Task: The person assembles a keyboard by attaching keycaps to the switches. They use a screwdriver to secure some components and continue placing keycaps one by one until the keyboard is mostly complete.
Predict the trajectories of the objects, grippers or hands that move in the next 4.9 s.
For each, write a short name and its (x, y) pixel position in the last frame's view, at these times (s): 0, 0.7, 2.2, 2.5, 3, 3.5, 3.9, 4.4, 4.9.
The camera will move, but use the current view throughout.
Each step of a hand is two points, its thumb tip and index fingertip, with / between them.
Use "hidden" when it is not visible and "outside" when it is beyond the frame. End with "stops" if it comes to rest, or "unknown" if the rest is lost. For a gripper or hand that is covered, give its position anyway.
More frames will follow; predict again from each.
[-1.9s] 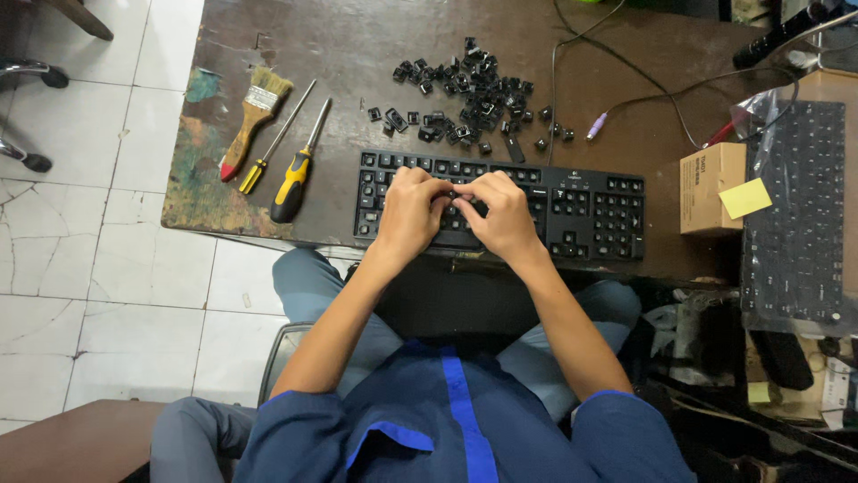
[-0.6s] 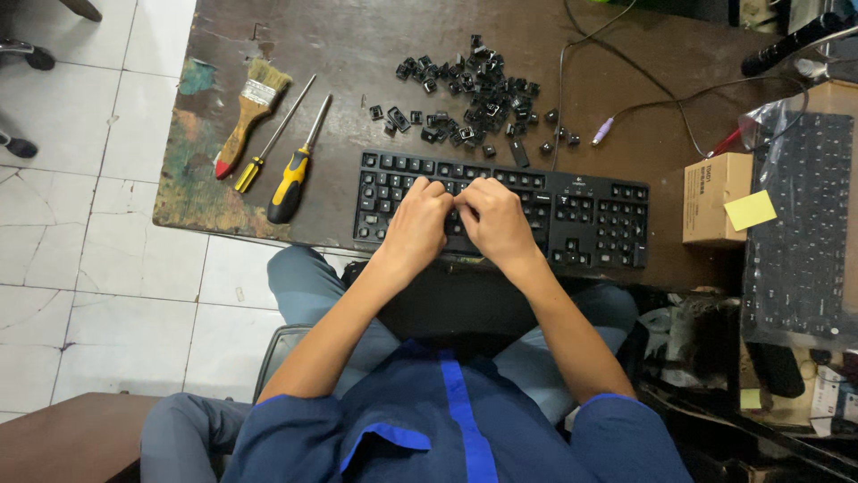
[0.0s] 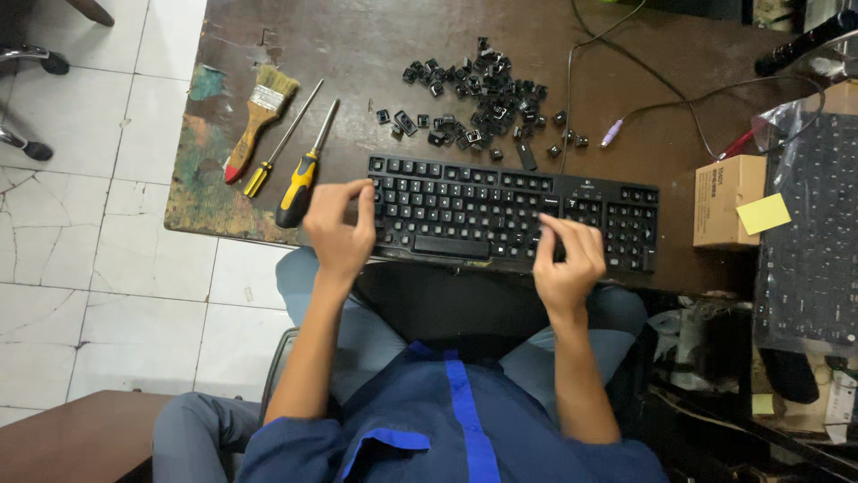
yellow and black handled screwdriver: (304, 173) (304, 173) (400, 217) (389, 215) (374, 212) (384, 226) (353, 218) (350, 200) (306, 181)
left hand: (367, 185)/(372, 184) (385, 246)/(399, 267) (396, 229)/(391, 219) (418, 197)/(396, 205) (354, 206)/(357, 215) (366, 225)/(375, 230) (332, 224)/(343, 221) (327, 210)/(336, 207) (305, 196)/(290, 182)
right hand: (547, 225)/(541, 216) (567, 261)/(548, 297) (460, 195)/(457, 186) (459, 194)/(457, 186) (461, 194)/(467, 190) (465, 193)/(465, 185) (594, 144)/(588, 140) (598, 122)/(598, 119) (561, 105)/(557, 101)

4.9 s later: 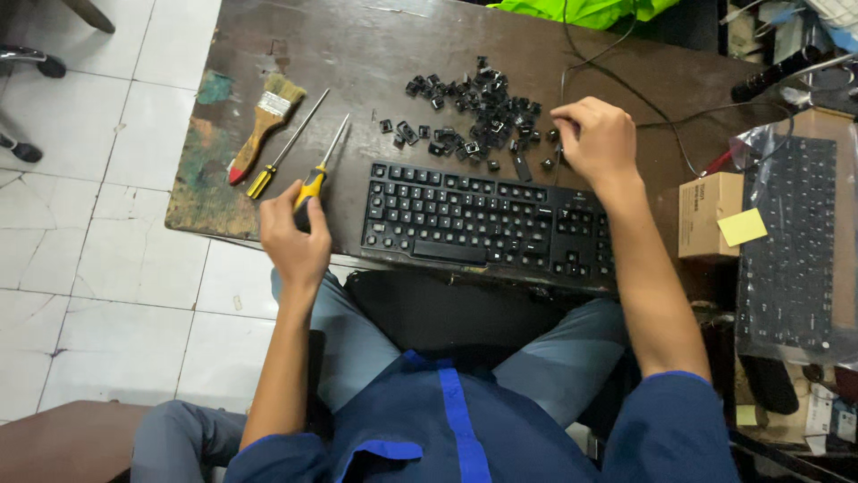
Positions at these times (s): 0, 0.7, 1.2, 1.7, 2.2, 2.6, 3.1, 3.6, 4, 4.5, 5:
black keycap: hidden (580, 149) (580, 153) (616, 154) (474, 218) (463, 222) (440, 217) (464, 196) (459, 197) (461, 192) (593, 169)
left hand: (312, 198)/(299, 183) (328, 198)/(314, 183) (333, 203)/(309, 182) (331, 197)/(307, 173) (450, 232)/(455, 208) (460, 227)/(465, 213) (446, 223)/(439, 212) (454, 206)/(455, 191) (452, 209)/(455, 193) (460, 205)/(460, 188) (414, 102)/(414, 84)
right hand: (558, 121)/(554, 118) (568, 158)/(570, 145) (576, 162)/(574, 142) (609, 159)/(617, 143) (474, 226)/(473, 208) (468, 222)/(466, 212) (492, 196)/(488, 188) (475, 197)/(474, 188) (466, 201)/(463, 193) (467, 195)/(461, 184) (600, 163)/(594, 159)

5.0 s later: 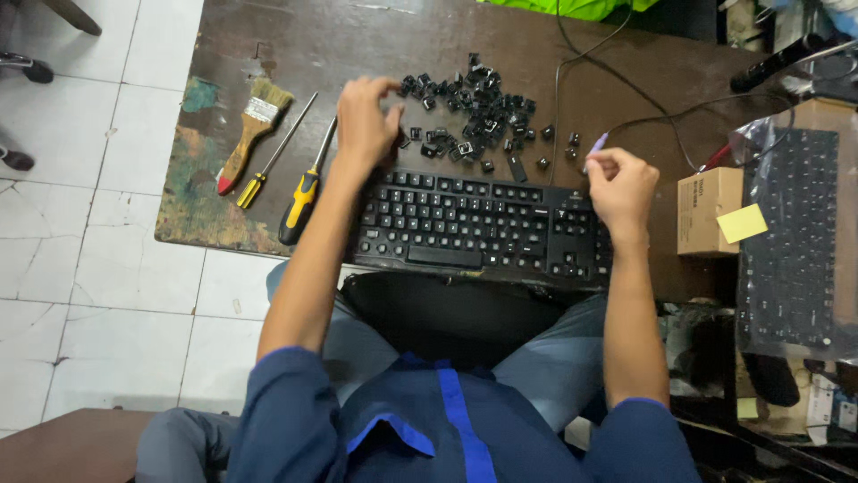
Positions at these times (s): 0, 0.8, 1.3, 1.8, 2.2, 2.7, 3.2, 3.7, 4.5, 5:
black keycap: hidden (448, 169) (445, 178) (485, 180) (478, 185) (490, 187) (489, 186) (499, 190) hidden hidden
left hand: (402, 106)/(401, 87) (445, 161)/(446, 153) (443, 184)/(442, 164) (417, 174)/(416, 159) (438, 180)/(439, 167) (458, 182)/(460, 170) (464, 179)/(470, 169) (493, 194)/(497, 186) (493, 185)/(495, 187) (416, 89)/(421, 81)
right hand: (592, 162)/(587, 158) (451, 177)/(453, 155) (445, 193)/(447, 170) (487, 189)/(487, 169) (479, 193)/(480, 178) (493, 195)/(494, 179) (493, 194)/(494, 180) (505, 199)/(503, 183) (507, 198)/(506, 187) (515, 181)/(514, 173)

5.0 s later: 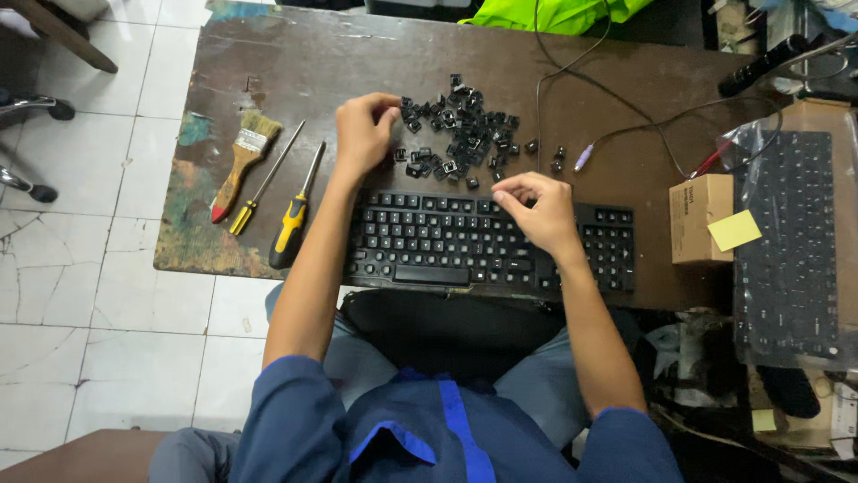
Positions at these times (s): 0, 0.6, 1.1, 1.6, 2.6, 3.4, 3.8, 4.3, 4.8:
black keycap: hidden (459, 201) (499, 208) (501, 206) (500, 206) (502, 209) (500, 205) (498, 206) (523, 145)
left hand: (397, 110)/(401, 102) (452, 201)/(459, 184) (492, 214)/(491, 203) (492, 213)/(491, 206) (492, 212)/(493, 205) (492, 215)/(492, 207) (492, 210)/(491, 204) (491, 211)/(487, 207) (477, 203)/(475, 198)
right hand: (496, 196)/(494, 188) (461, 207)/(462, 193) (501, 216)/(501, 202) (505, 209)/(504, 206) (506, 213)/(506, 206) (510, 216)/(509, 205) (510, 211)/(508, 203) (504, 213)/(504, 205) (517, 157)/(518, 138)

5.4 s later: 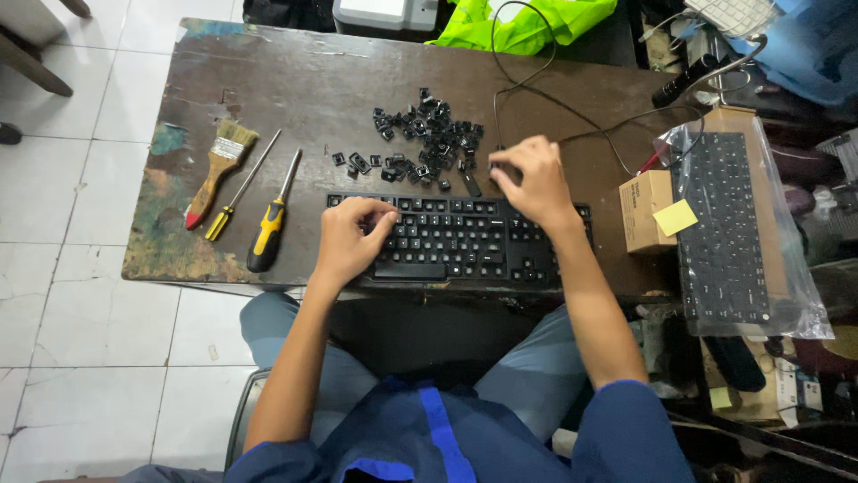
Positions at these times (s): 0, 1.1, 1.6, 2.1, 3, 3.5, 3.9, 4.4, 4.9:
black keycap: hidden hidden hidden hidden (429, 190) (427, 226) (426, 245) stops
left hand: (392, 215)/(394, 212) (383, 222)/(385, 218) (371, 144)/(371, 134) (366, 133)/(366, 131) (425, 195)/(426, 173) (424, 236)/(426, 221) (421, 254)/(424, 243) (422, 251)/(425, 244) (423, 248)/(423, 252)
right hand: (495, 174)/(493, 161) (495, 209)/(492, 208) (507, 216)/(495, 217) (499, 196)/(486, 193) (428, 202)/(437, 186) (434, 231)/(433, 216) (433, 250)/(431, 240) (435, 253)/(433, 242) (435, 251)/(437, 244)

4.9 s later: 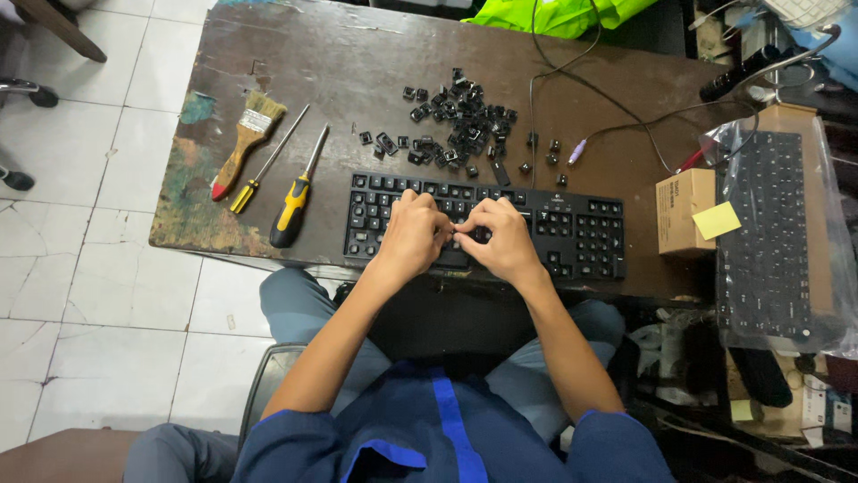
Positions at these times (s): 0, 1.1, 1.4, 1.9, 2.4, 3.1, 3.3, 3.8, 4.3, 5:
black keycap: hidden hidden hidden (437, 154) (466, 198) (480, 239) (486, 247) (484, 246) (481, 248) hidden
left hand: (447, 233)/(447, 237) (413, 114)/(411, 105) (402, 99)/(409, 81) (435, 147)/(440, 158) (461, 208)/(461, 189) (475, 248)/(478, 235) (478, 256)/(481, 245) (476, 253)/(479, 248) (477, 251)/(472, 256) (392, 158)/(379, 186)
right hand: (459, 237)/(462, 230) (451, 243)/(456, 244) (471, 241)/(467, 239) (474, 191)/(473, 177) (468, 206)/(475, 190) (484, 247)/(485, 233) (491, 254)/(494, 242) (491, 254)/(491, 244) (489, 253)/(488, 244) (538, 230)/(534, 228)

